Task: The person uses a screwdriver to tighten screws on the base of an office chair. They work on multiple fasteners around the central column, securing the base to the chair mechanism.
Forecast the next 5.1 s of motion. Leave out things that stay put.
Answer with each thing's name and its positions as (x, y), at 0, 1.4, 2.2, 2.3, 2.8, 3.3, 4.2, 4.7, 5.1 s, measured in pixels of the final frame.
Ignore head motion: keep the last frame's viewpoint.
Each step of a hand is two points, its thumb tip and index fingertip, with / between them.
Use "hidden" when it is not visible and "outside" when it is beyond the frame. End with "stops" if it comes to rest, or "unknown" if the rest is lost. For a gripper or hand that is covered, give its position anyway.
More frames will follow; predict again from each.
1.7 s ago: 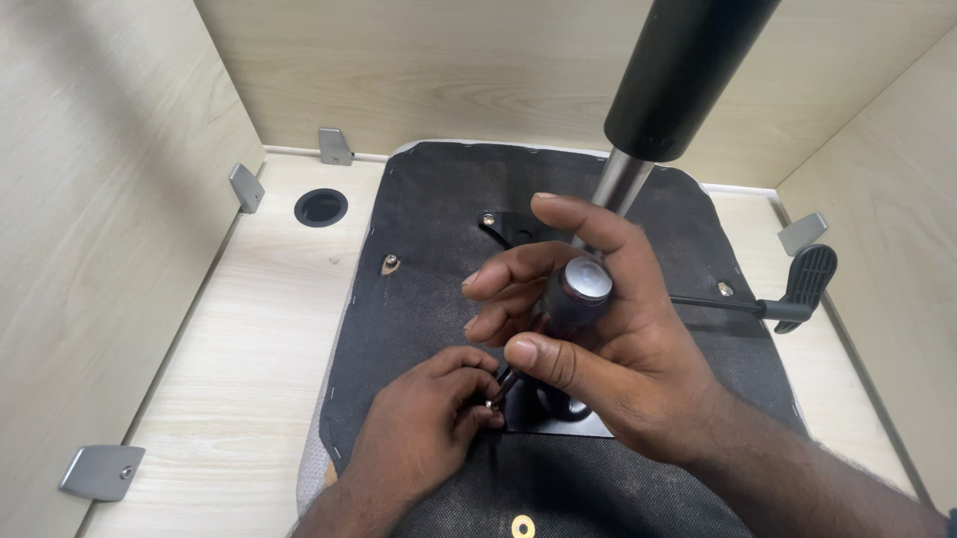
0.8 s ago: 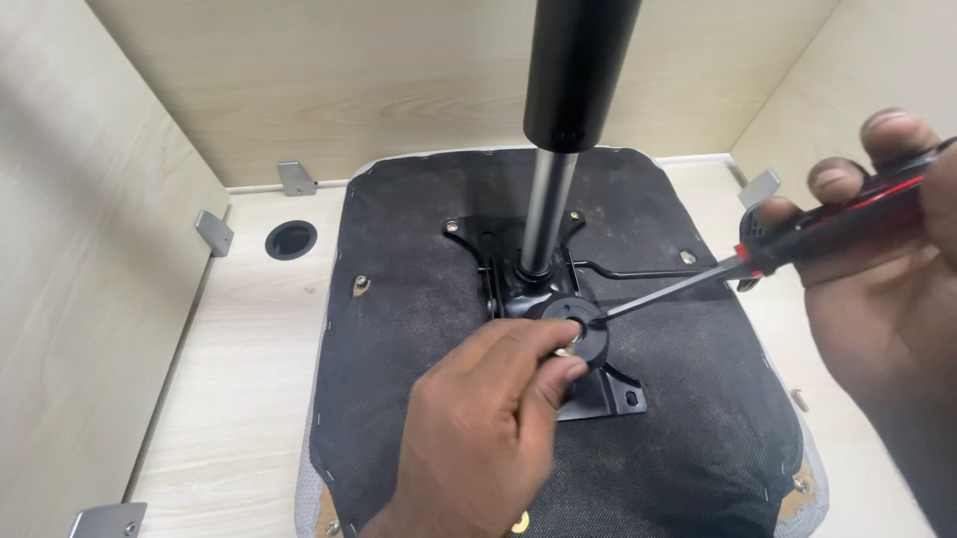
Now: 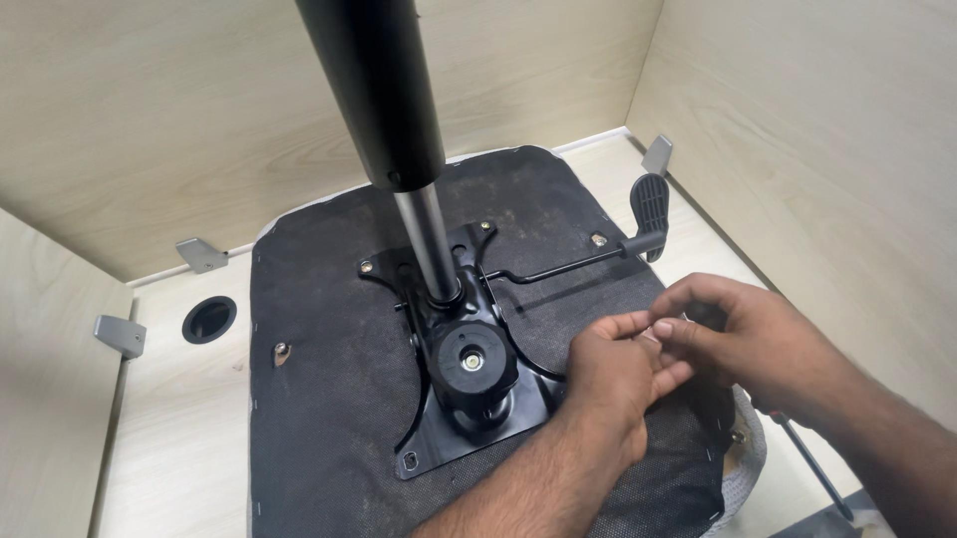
red and black screwdriver: (792, 436) (792, 436) (734, 272) (729, 230) (335, 171) (339, 152) (394, 158) (380, 159) (391, 157)
brass screw: (652, 338) hidden (656, 282) stops
brass screw: (486, 226) (486, 226) (486, 226) (486, 226) (486, 226) (486, 226) (465, 226) stops
left hand: (645, 338)/(651, 328) (655, 447)/(651, 430) (378, 388)/(382, 373) (353, 371)/(360, 354) (359, 278)/(366, 259) (384, 255)/(395, 245) (404, 248)/(417, 247) (408, 249)/(407, 250) (413, 249)/(398, 242)
right hand: (657, 328)/(660, 325) (678, 289)/(685, 287) (710, 208)/(719, 176) (731, 159)/(738, 108) (549, 91)/(568, 22) (517, 98)/(543, 36) (512, 121)/(544, 76) (504, 121)/(529, 71) (503, 117)/(519, 64)

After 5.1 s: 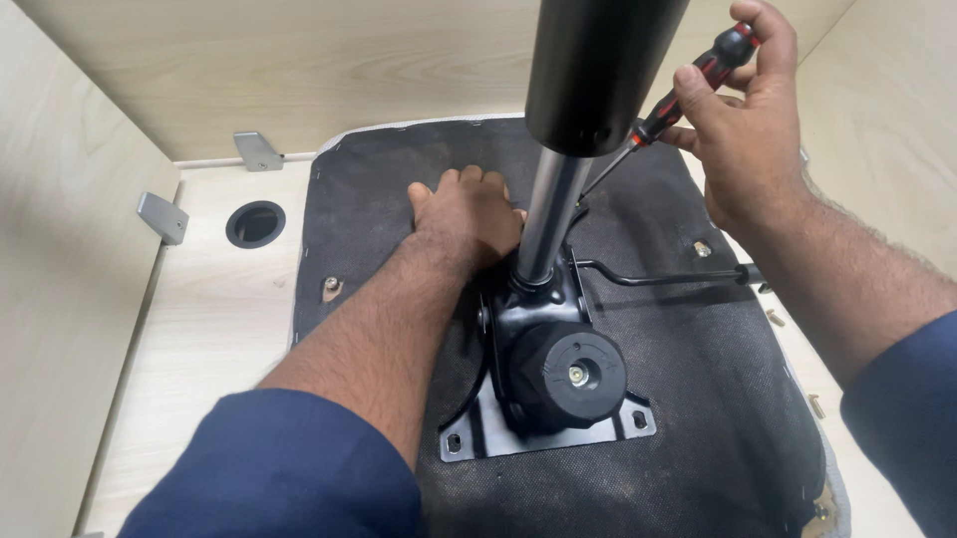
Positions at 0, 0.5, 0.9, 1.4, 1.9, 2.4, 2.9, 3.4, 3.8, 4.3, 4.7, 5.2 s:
red and black screwdriver: (658, 120) (643, 116) (645, 118) (659, 127) (653, 137) (640, 136) (645, 135) (655, 132) (654, 135) (659, 135) (678, 130) (733, 133)
left hand: (521, 213)/(498, 198) (479, 199)/(473, 204) (471, 227)/(463, 230) (471, 231)/(467, 237) (471, 231)/(465, 235) (472, 233)/(464, 237) (472, 234)/(464, 232) (473, 233)/(463, 234) (472, 233)/(463, 233) (471, 232)/(461, 228) (472, 231)/(468, 230) (609, 227)/(538, 90)
right hand: (688, 77)/(738, 10) (684, 72)/(724, 8) (689, 71)/(736, 18) (711, 73)/(759, 23) (707, 81)/(763, 23) (690, 82)/(748, 18) (691, 86)/(745, 21) (708, 89)/(765, 26) (707, 85)/(765, 34) (712, 92)/(770, 38) (716, 80)/(771, 36) (710, 103)/(778, 44)

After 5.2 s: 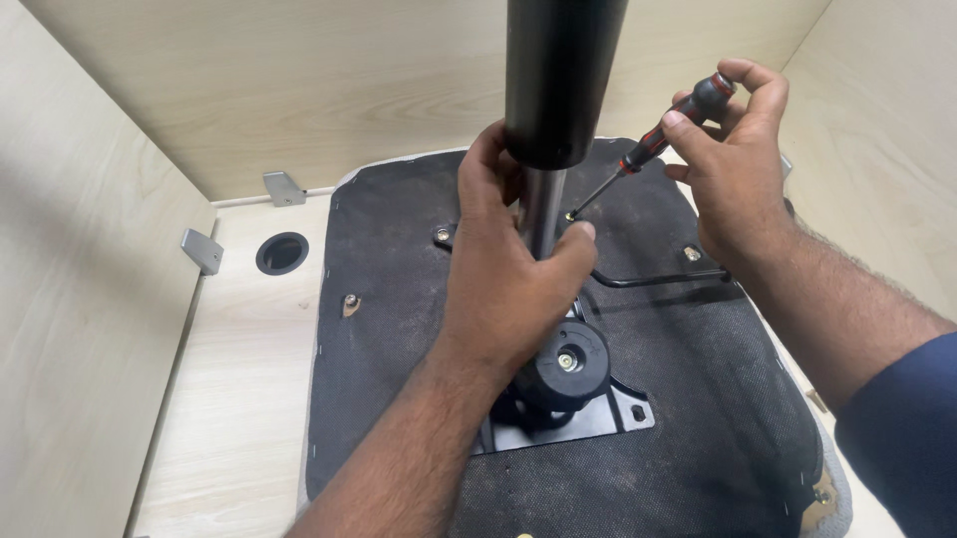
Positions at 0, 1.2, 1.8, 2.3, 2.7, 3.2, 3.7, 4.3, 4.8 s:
left hand: (578, 231)/(510, 122) (528, 300)/(504, 266) stops
right hand: (673, 123)/(728, 70) (686, 120)/(728, 72) (696, 103)/(744, 72) (684, 107)/(725, 61) (667, 107)/(715, 60) (683, 115)/(730, 66) (678, 109)/(723, 63) (699, 130)/(741, 81) (683, 128)/(713, 67)

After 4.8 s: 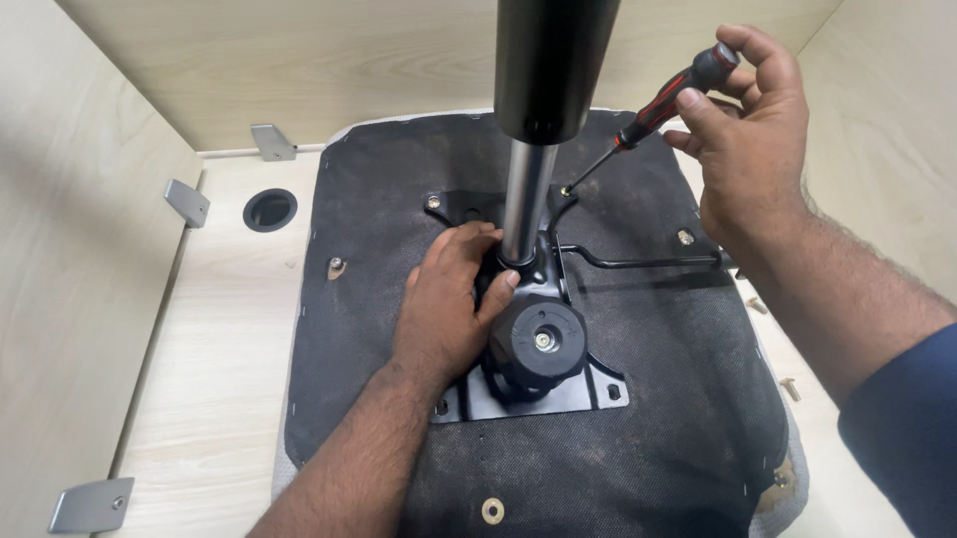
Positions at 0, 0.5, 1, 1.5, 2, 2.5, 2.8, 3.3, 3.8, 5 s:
red and black screwdriver: (646, 121) (641, 108) (627, 110) (625, 111) (635, 113) (639, 111) (634, 116) (640, 113) (641, 110) (631, 99)
right hand: (688, 100)/(727, 34) (688, 91)/(716, 21) (660, 86)/(694, 17) (655, 76)/(688, 13) (683, 93)/(709, 20) (688, 97)/(713, 26) (681, 75)/(712, 37) (686, 71)/(731, 30) (683, 66)/(720, 21) (662, 72)/(711, 1)

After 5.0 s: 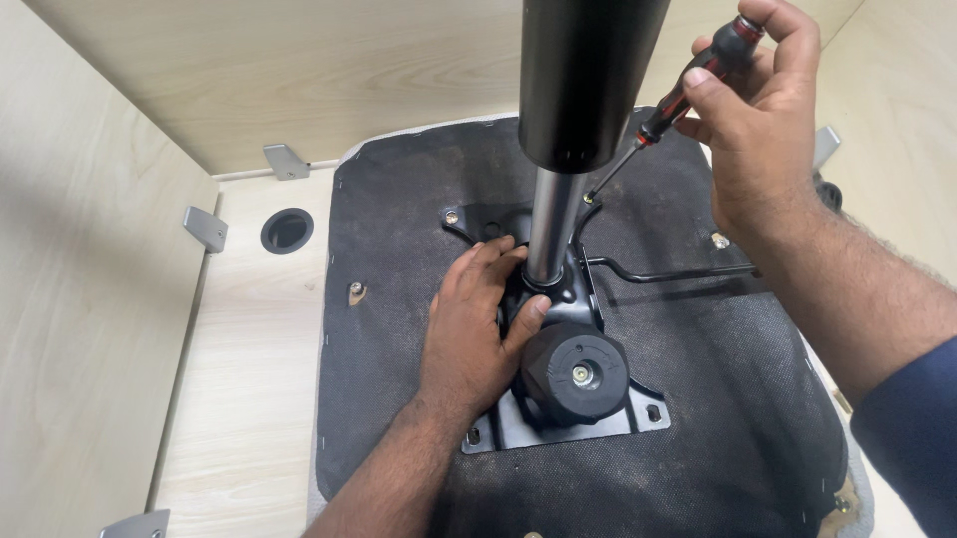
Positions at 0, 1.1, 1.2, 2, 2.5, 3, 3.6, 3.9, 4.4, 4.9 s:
right hand: (699, 85)/(751, 9) (718, 94)/(773, 28) (717, 93)/(766, 24) (700, 92)/(757, 26) (691, 94)/(748, 30) (682, 90)/(728, 27) (691, 88)/(738, 24) (711, 92)/(746, 17) (719, 91)/(762, 31) (709, 93)/(748, 36)

